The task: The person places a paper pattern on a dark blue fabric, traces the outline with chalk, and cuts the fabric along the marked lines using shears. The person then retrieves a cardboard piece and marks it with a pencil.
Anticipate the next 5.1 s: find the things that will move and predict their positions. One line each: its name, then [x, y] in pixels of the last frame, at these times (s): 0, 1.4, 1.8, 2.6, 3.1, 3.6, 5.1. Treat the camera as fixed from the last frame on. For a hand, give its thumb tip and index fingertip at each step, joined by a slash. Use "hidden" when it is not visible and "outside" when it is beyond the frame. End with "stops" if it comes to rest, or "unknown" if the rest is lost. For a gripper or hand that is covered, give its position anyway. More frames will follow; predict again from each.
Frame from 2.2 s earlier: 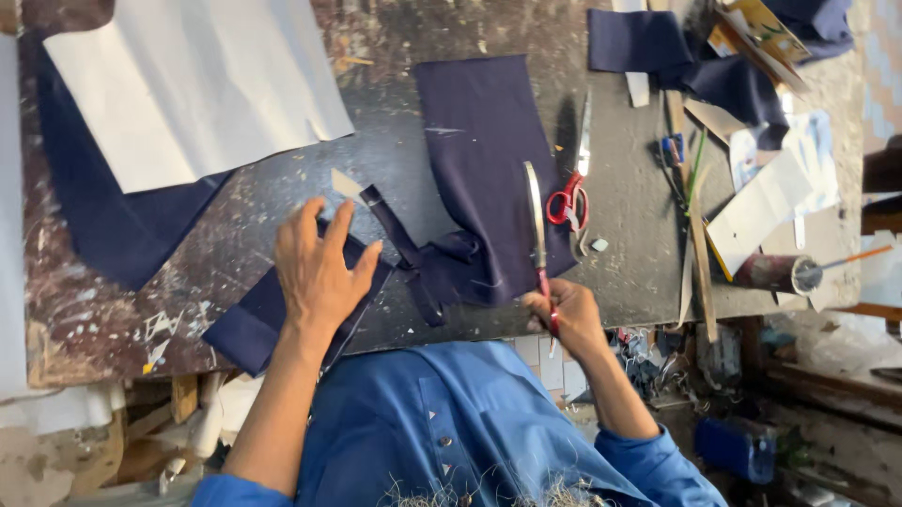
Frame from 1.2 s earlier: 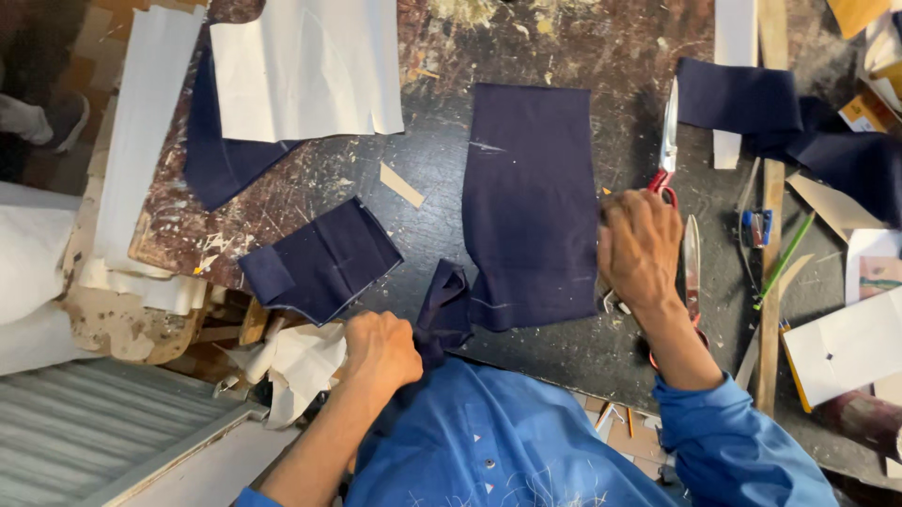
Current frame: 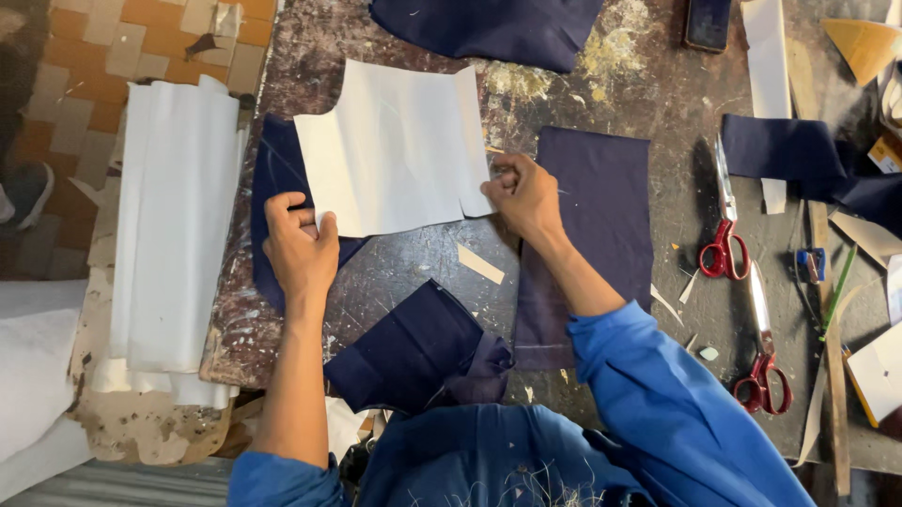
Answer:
white paper pattern: [399, 149] [571, 236] [570, 212] [568, 202] [568, 204] [555, 246] [548, 273]
left hand: [330, 215]/[299, 196] [497, 281]/[493, 265] [505, 259]/[500, 246] [546, 219]/[550, 173] [547, 219]/[539, 167] [541, 263]/[534, 214] [511, 306]/[520, 269]
right hand: [488, 185]/[501, 166] [635, 273]/[652, 257] [638, 246]/[653, 232] [629, 243]/[641, 233] [628, 246]/[640, 237] [618, 291]/[631, 279] [608, 317]/[619, 304]

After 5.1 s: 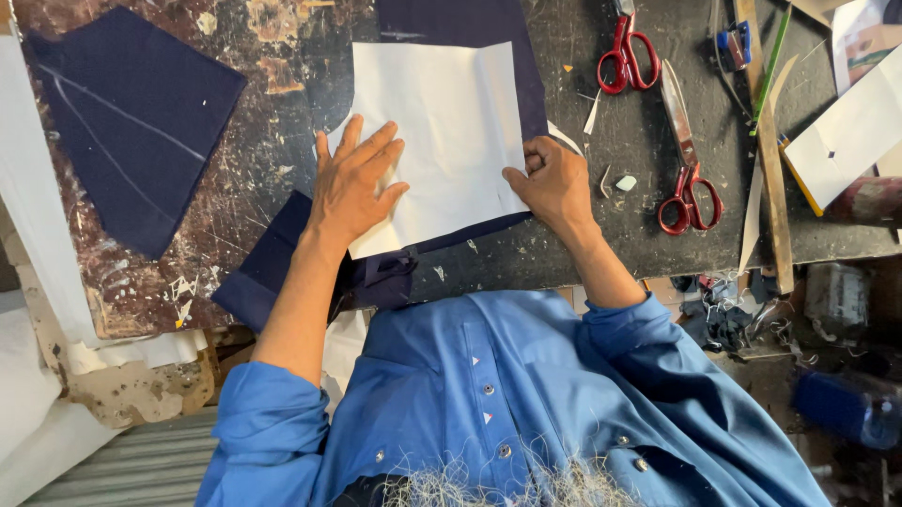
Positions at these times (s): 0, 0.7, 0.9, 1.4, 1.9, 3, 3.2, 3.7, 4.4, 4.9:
pale blue tailor's chalk: [626, 183] [626, 183] [626, 183] [626, 183] [601, 199] [500, 226] [502, 235] [416, 53] [456, 50] [435, 44]
left hand: [403, 190]/[401, 146] [410, 204]/[407, 151] [410, 206]/[405, 151] [443, 213]/[451, 153] [446, 213]/[458, 151] [446, 211]/[457, 147] [447, 212]/[458, 148] [428, 202]/[444, 121] [423, 202]/[450, 100] [424, 202]/[451, 99]
right hand: [509, 174]/[520, 157] [511, 173]/[520, 156] [512, 174]/[521, 157] [536, 168]/[555, 147] [592, 203]/[601, 193] [496, 228]/[499, 217] [498, 231]/[501, 221] [416, 56]/[409, 39] [461, 43]/[454, 37] [443, 45]/[434, 33]

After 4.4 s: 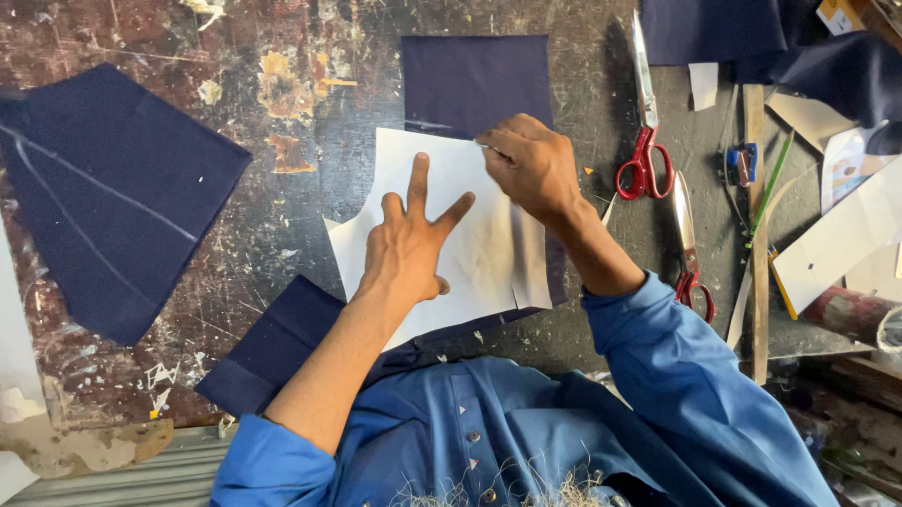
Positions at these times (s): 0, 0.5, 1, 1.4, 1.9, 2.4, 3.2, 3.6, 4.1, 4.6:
white paper pattern: [444, 228] [446, 233] [439, 231] [439, 253] [437, 250] [440, 249] [432, 263] [324, 132] [281, 96] [270, 87]
pale blue tailor's chalk: [481, 142] [465, 138] [475, 128] [456, 129] [421, 159] [418, 149] [479, 205] [492, 163] [453, 161] [426, 148]
left hand: [435, 295]/[472, 197] [437, 294]/[473, 195] [439, 292]/[453, 211] [440, 291]/[445, 224] [442, 291]/[446, 222] [439, 289]/[446, 214] [425, 228]/[427, 181] [186, 103]/[172, 84] [214, 87]/[148, 37] [412, 199]/[411, 123]
right hand: [491, 146]/[485, 140] [474, 148]/[466, 137] [484, 135]/[481, 125] [462, 134]/[468, 123] [429, 161]/[425, 147] [429, 155]/[423, 141] [483, 217]/[487, 197] [497, 168]/[502, 160] [459, 166]/[458, 153] [434, 154]/[426, 137]

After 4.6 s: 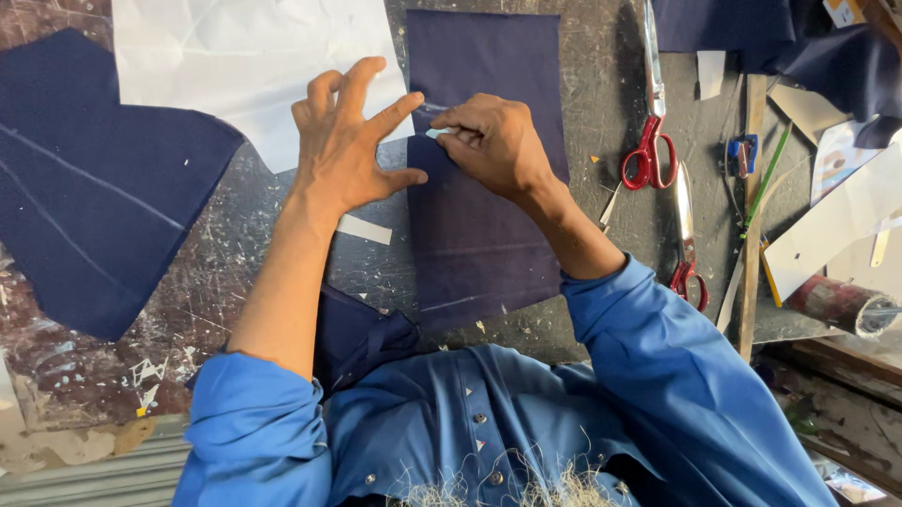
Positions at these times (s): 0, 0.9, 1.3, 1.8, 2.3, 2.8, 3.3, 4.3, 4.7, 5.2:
bright red-handled shears: [654, 110] [654, 110] [654, 110] [654, 110] [654, 110] [662, 107] [662, 169] [522, 350] [524, 351] [518, 325]
pale blue tailor's chalk: [437, 132] [494, 216] [467, 156] [494, 214] [523, 323] [567, 285] stops
left hand: [416, 186]/[418, 105] [421, 183]/[417, 105] [437, 216]/[454, 127] [442, 217]/[459, 124] [442, 219]/[461, 126] [452, 333]/[456, 324] [461, 334]/[471, 320] stops
right hand: [443, 139]/[435, 121] [496, 226]/[500, 209] [473, 163]/[474, 144] [495, 223]/[500, 205] [524, 333]/[527, 316] [632, 164]/[662, 147] [640, 197]/[639, 203] [516, 385]/[519, 391] [506, 383]/[523, 401] [499, 349]/[519, 375]

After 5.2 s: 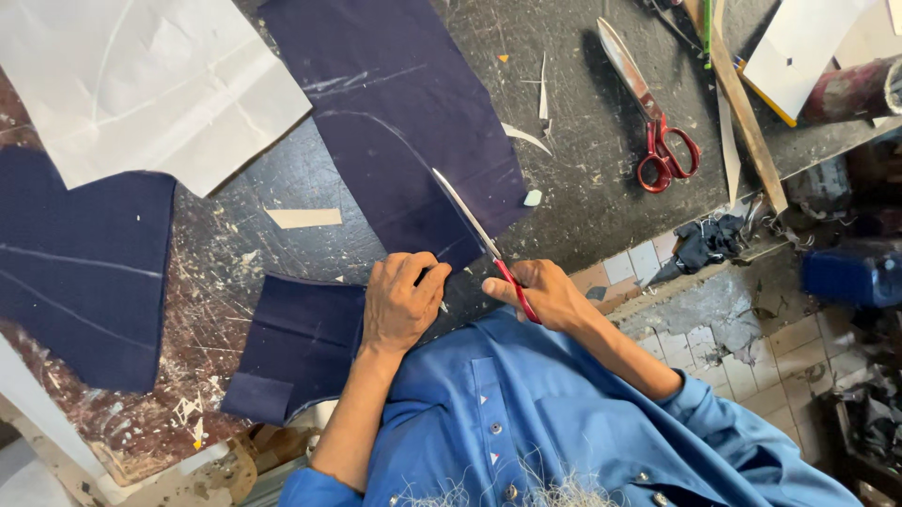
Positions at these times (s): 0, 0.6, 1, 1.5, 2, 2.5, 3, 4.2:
bright red-handled shears: [493, 253] [477, 215] [467, 175] [459, 127] [415, 103] [529, 185] [482, 268] [413, 215]
long navy fabric panel: [402, 124] [401, 114] [403, 116] [408, 121] [404, 118] [402, 75] stops
curved navy fabric cutout: hidden hidden hidden hidden hidden [387, 198] [315, 204] [311, 216]
left hand: [443, 282]/[447, 266] [443, 282]/[447, 269] [437, 285]/[446, 267] [437, 278]/[445, 267] [439, 275]/[444, 265] [367, 198]/[359, 154] [359, 223]/[357, 216] [355, 229]/[352, 222]
right hand: [488, 285]/[522, 304] [475, 245]/[512, 264] [476, 215]/[520, 225] [482, 164]/[523, 153] [455, 147]/[485, 113] [537, 230]/[562, 237] [503, 295]/[527, 311] [406, 249]/[440, 269]

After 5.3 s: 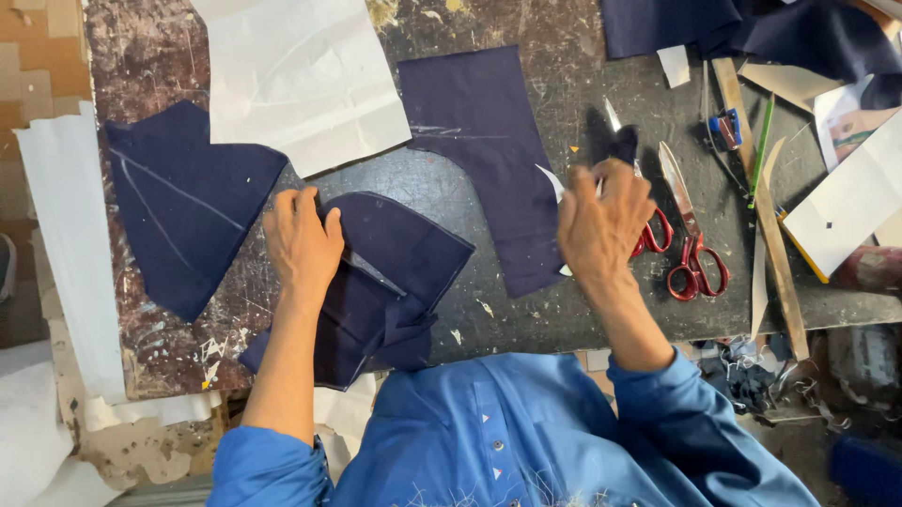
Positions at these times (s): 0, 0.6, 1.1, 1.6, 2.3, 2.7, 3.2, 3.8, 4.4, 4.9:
small folded navy fabric piece: [338, 321] [338, 321] [338, 321] [338, 321] [338, 321] [338, 321] [338, 321] [338, 321] [363, 328] [409, 240]
curved navy fabric cutout: [402, 246] [452, 234] [464, 211] [458, 201] [460, 201] [461, 196] [467, 205] [463, 198] stops
narrow navy fabric strip: [624, 145] [649, 145] stops
left hand: [334, 215]/[313, 195] [421, 172]/[406, 157] [427, 132]/[415, 115] [414, 126]/[401, 106] [422, 119]/[408, 95] [424, 121]/[411, 96] [455, 147]/[450, 111] [291, 249]/[287, 242] [347, 345]/[330, 306] [377, 186]/[378, 153]
right hand: [554, 199]/[558, 187] [505, 280]/[517, 276] [517, 249]/[526, 245] [522, 243]/[522, 245] [513, 247]/[523, 253] [515, 247]/[528, 249] [510, 243]/[524, 244] [463, 293]/[477, 293] [422, 312]/[416, 297] [479, 301]/[492, 297]

